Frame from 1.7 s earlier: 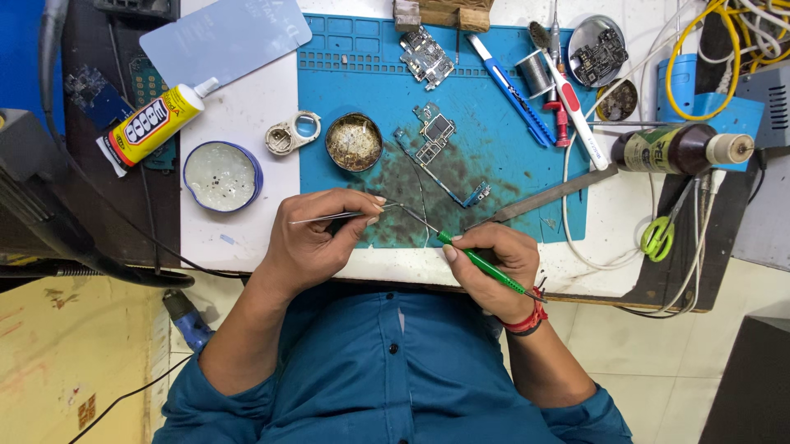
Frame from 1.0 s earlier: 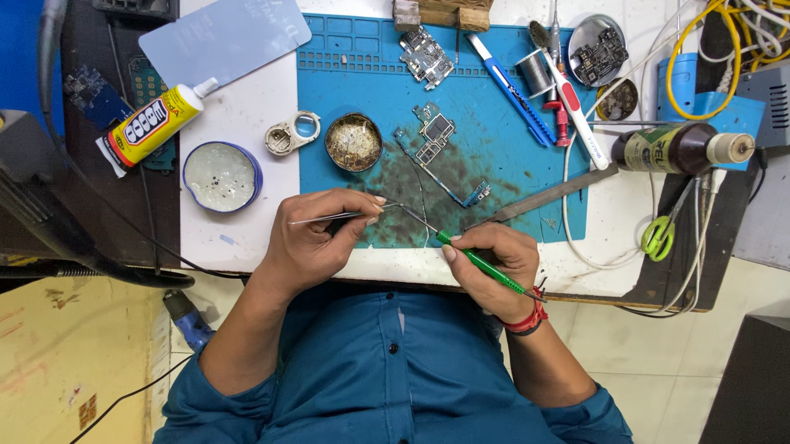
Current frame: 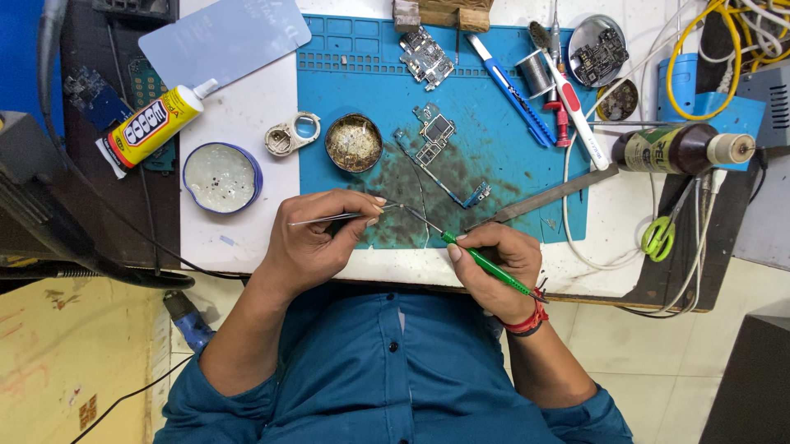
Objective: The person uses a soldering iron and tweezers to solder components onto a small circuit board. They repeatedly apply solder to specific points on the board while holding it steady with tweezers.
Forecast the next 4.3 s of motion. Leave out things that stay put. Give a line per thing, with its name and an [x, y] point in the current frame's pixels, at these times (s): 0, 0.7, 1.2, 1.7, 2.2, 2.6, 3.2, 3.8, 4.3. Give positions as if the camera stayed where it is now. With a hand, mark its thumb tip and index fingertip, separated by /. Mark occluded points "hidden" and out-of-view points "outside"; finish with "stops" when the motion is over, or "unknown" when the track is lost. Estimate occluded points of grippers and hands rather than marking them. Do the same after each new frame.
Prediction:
green-handled soldering iron: [472, 254] [470, 254] [470, 254] [468, 253] [469, 254] [494, 269] [516, 352] outside outside
right hand: [455, 249]/[459, 243] [453, 249]/[458, 242] [453, 249]/[457, 243] [451, 247]/[456, 242] [452, 249]/[456, 242] [464, 244]/[470, 240] [467, 286]/[470, 284] outside outside

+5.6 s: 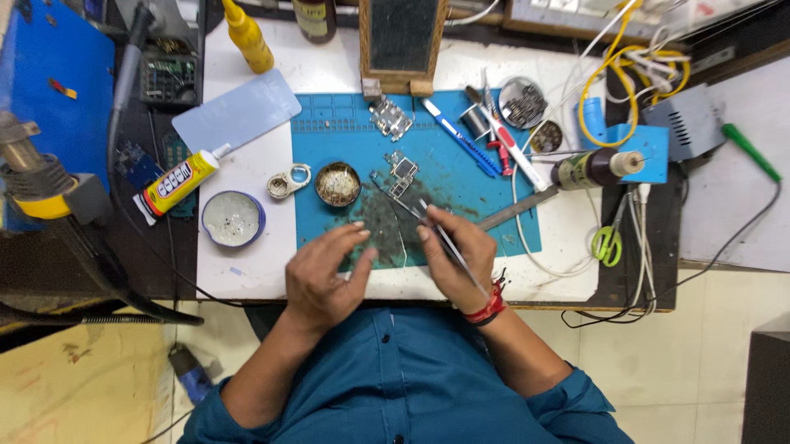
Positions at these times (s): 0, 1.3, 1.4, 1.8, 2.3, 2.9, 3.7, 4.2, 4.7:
metal tweezers: [448, 243] [434, 243] [436, 241] [447, 232] [450, 225] [442, 225] [436, 261] [444, 229] [447, 227]
left hand: [376, 250]/[365, 232] [374, 240]/[371, 228] [374, 242]/[372, 229] [379, 244]/[377, 223] [379, 250]/[382, 224] [379, 253]/[383, 222] [385, 270]/[384, 258] [386, 258]/[371, 258] [389, 257]/[375, 254]
right hand: [424, 230]/[430, 209] [403, 240]/[407, 228] [405, 235]/[412, 225] [409, 224]/[417, 221] [413, 217]/[420, 220] [413, 214]/[420, 220] [406, 270]/[412, 261] [424, 233]/[427, 217] [424, 229]/[426, 218]

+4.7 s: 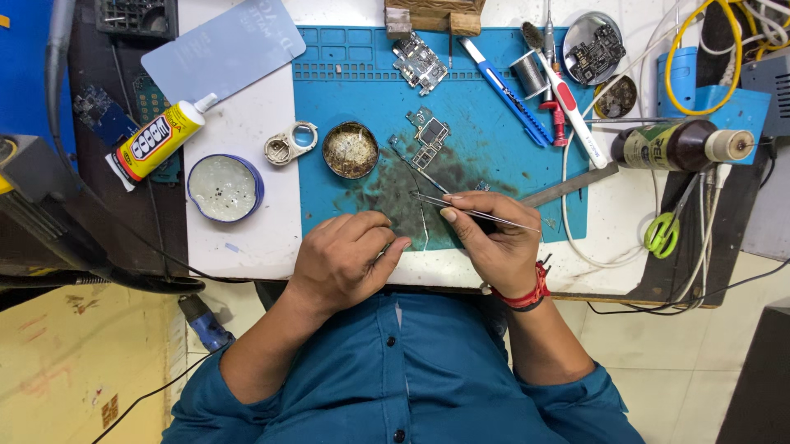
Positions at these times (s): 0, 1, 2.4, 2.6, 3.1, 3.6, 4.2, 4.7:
metal tweezers: [476, 213] [478, 213] [475, 223] [472, 225] [474, 225] [471, 225] [470, 226] [466, 229]
left hand: [406, 244]/[389, 240] [402, 244]/[390, 239] [404, 245]/[389, 239] [404, 244]/[390, 239] [403, 242]/[396, 221] [398, 235]/[391, 217] [398, 236]/[397, 215] [392, 228]/[387, 215]
right hand: [448, 212]/[453, 200] [450, 212]/[456, 200] [444, 221]/[451, 210] [444, 223]/[451, 212] [445, 220]/[453, 211] [443, 224]/[449, 214] [440, 224]/[447, 215] [439, 229]/[446, 219]

